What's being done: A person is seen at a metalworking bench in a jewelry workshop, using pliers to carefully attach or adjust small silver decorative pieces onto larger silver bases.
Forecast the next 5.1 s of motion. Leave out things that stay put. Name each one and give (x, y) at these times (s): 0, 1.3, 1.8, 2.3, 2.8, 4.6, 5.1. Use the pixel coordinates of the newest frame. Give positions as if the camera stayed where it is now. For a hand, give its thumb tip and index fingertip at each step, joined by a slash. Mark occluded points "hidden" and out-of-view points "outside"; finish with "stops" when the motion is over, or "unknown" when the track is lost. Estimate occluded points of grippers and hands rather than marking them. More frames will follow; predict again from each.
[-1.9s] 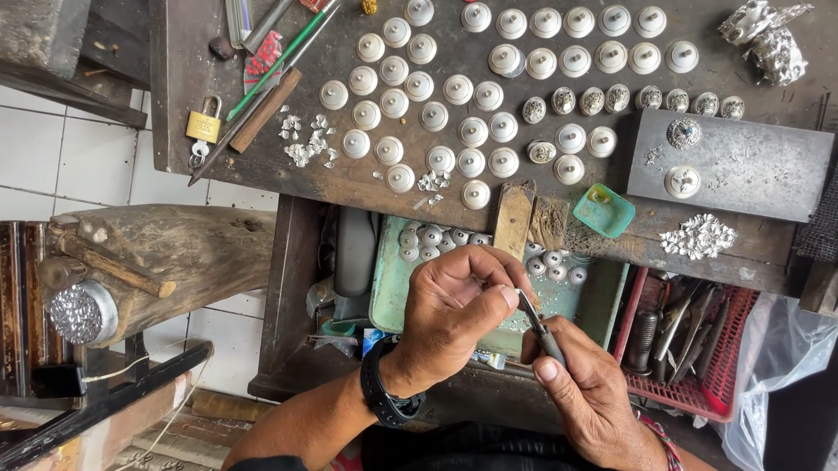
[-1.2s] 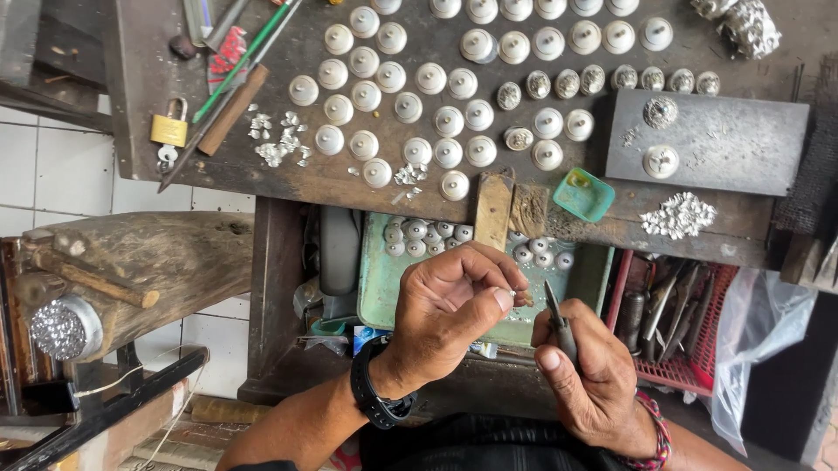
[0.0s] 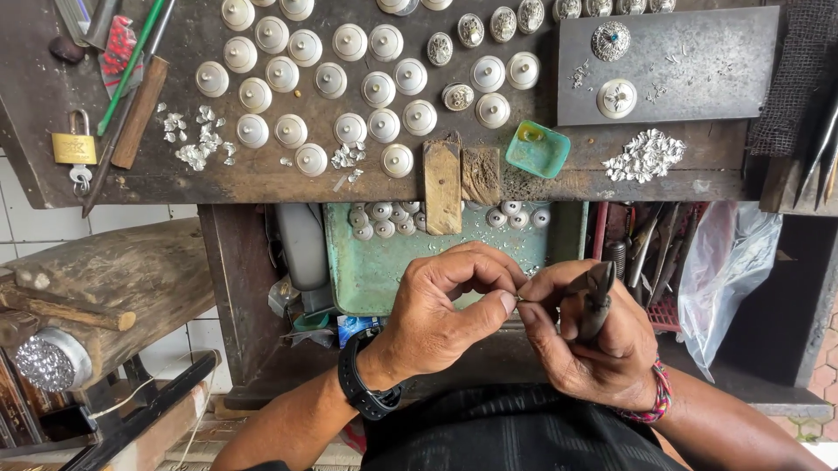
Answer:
grey metal cutting pliers: (596, 304) (492, 305) (491, 306) (587, 323) (572, 304) hidden hidden
tiny silver decorative piece: (517, 298) (440, 269) (440, 268) hidden hidden hidden hidden
left hand: (509, 298)/(509, 302) (433, 270)/(430, 278) (432, 270)/(429, 279) (505, 301)/(501, 309) (537, 286)/(538, 288) (473, 235)/(468, 244) (308, 180)/(293, 172)
right hand: (531, 303)/(566, 323) (489, 336)/(476, 331) (488, 332)/(483, 333) (527, 321)/(581, 333) (574, 306)/(596, 316) unknown

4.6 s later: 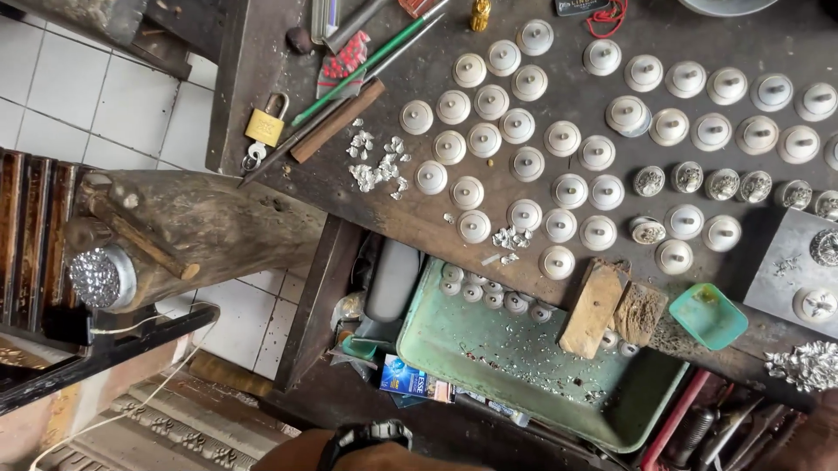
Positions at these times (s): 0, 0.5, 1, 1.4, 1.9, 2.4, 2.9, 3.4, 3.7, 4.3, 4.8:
grey metal cutting pliers: hidden hidden hidden outside outside outside outside (621, 457) (607, 452) stops
tiny silver decorative piece: hidden hidden hidden hidden outside (653, 456) (642, 461) (599, 420) (593, 415) stops
left hand: (695, 431)/(694, 444) (499, 272)/(502, 269) (506, 276)/(510, 278) (638, 454)/(605, 420) (650, 465)/(619, 428) (643, 454)/(619, 420) (632, 454)/(628, 454) (593, 422)/(590, 425) (584, 415)/(575, 424) stops

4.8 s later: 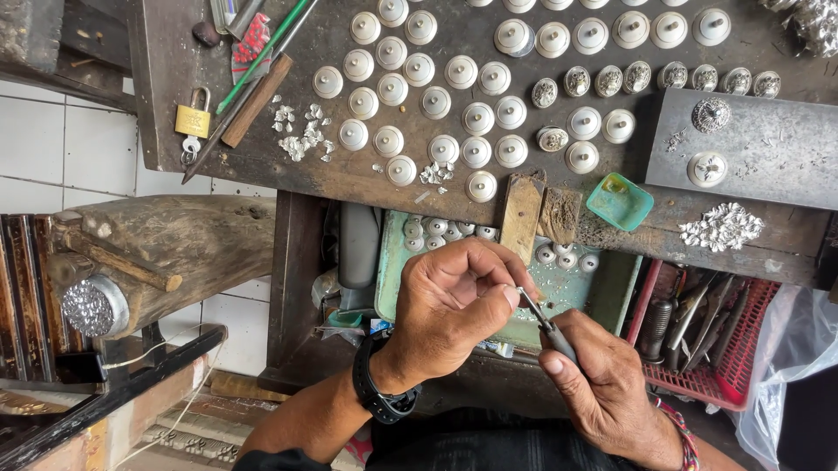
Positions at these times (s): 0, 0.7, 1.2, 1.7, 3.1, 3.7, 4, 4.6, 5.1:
grey metal cutting pliers: (553, 334) (604, 331) (635, 377) (599, 340) (562, 335) (648, 375) (657, 369) (593, 339) (556, 341)
tiny silver decorative piece: (520, 289) (543, 312) (575, 338) (544, 313) (520, 295) (583, 346) (584, 343) (551, 318) (524, 297)
left hand: (514, 289)/(504, 300) (537, 313)/(533, 320) (568, 335)/(567, 337) (537, 315)/(535, 323) (515, 297)/(507, 306) (577, 341)/(571, 343) (578, 343)/(572, 346) (544, 321)/(541, 325) (522, 301)/(513, 309)
right hand: (552, 357)/(553, 361) (580, 344)/(583, 342) (579, 345)/(638, 381) (582, 363)/(587, 371) (561, 358)/(566, 368) (583, 356)/(633, 364) (591, 351)/(654, 343) (587, 366)/(575, 372) (557, 370)/(542, 375)

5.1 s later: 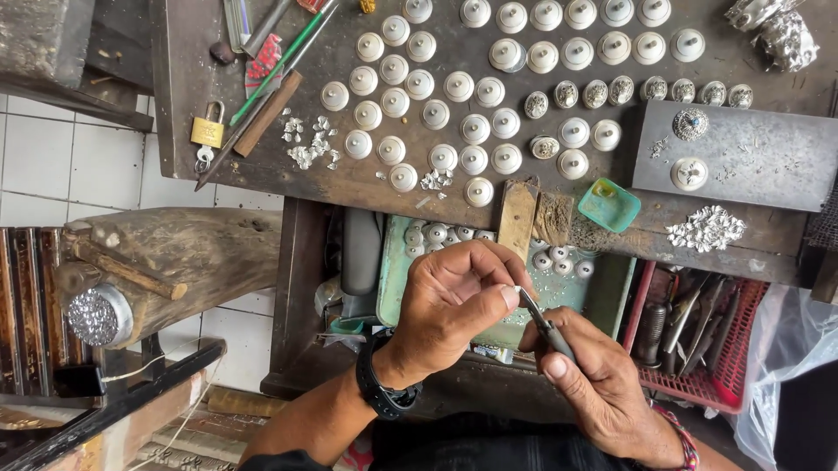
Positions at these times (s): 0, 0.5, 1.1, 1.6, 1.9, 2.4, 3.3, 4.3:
grey metal cutting pliers: (550, 334) (551, 334) (552, 333) (643, 359) (641, 353) (642, 358) (549, 340) (631, 373)
tiny silver decorative piece: (517, 288) (517, 290) (518, 288) (566, 326) (578, 334) (573, 333) (521, 295) hidden
left hand: (515, 292)/(507, 299) (517, 294)/(507, 300) (515, 292)/(505, 301) (564, 329)/(558, 333) (573, 334)/(570, 334) (565, 331)/(563, 335) (515, 297)/(509, 302) (566, 333)/(558, 342)
right hand: (551, 360)/(537, 368) (551, 357)/(530, 359) (553, 354)/(566, 372) (582, 347)/(625, 370) (588, 343)/(622, 358) (580, 344)/(624, 362) (548, 365)/(531, 369) (577, 356)/(632, 381)

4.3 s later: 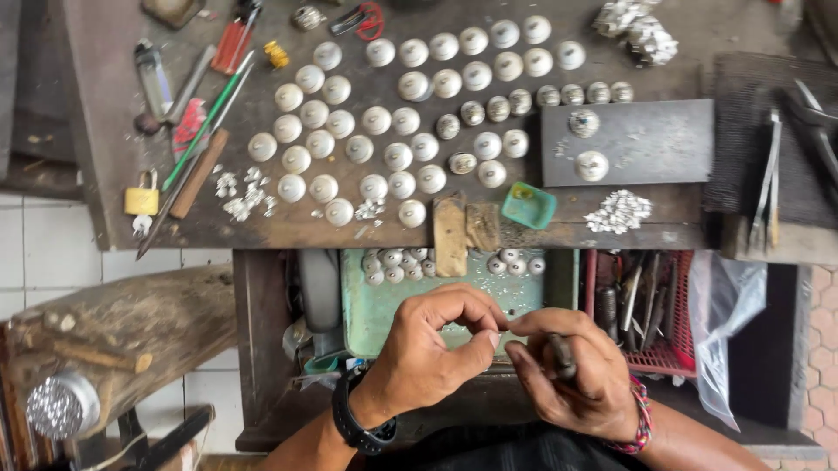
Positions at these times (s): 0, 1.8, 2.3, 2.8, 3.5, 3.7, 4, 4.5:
grey metal cutting pliers: (560, 357) hidden hidden hidden (646, 254) (636, 263) (599, 302) (563, 313)
left hand: (495, 332)/(489, 341) (401, 245)/(400, 239) (357, 222)/(358, 200) (367, 228)/(372, 213) (369, 232)/(369, 227) (352, 239)/(359, 230) (437, 289)/(450, 287) (505, 310)/(509, 299)
right hand: (513, 351)/(562, 364) (634, 240)/(629, 256) unknown

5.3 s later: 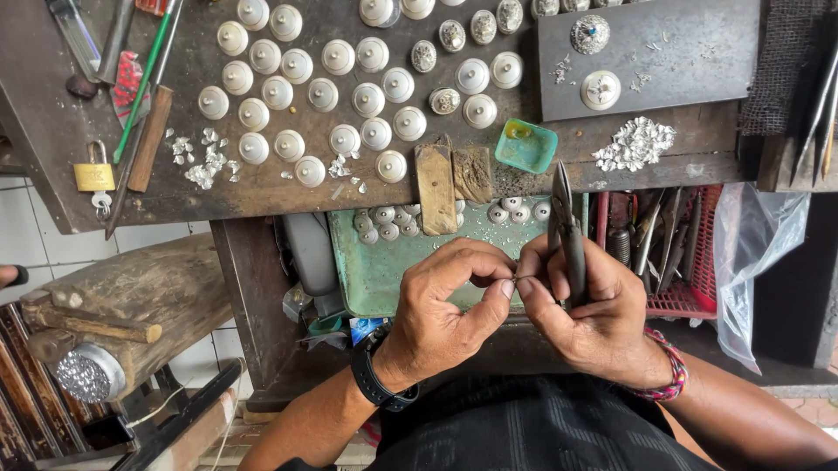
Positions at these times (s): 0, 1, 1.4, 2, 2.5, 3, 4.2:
grey metal cutting pliers: (568, 235) (477, 298) (476, 296) (475, 298) (510, 291) (542, 253) (486, 294)
tiny silver decorative piece: (515, 277) (411, 265) (410, 265) (411, 263) (433, 271) (481, 287) (420, 261)
left hand: (509, 278)/(513, 276) (403, 272)/(403, 276) (405, 271)/(405, 278) (407, 267)/(401, 278) (429, 274)/(427, 285) (471, 294)/(466, 301) (411, 264)/(410, 267)
right hand: (516, 277)/(552, 296) (474, 325)/(474, 329) (473, 322)/(473, 326) (469, 318)/(473, 324) (489, 312)/(502, 310) (506, 272)/(541, 298) (486, 323)/(474, 320)

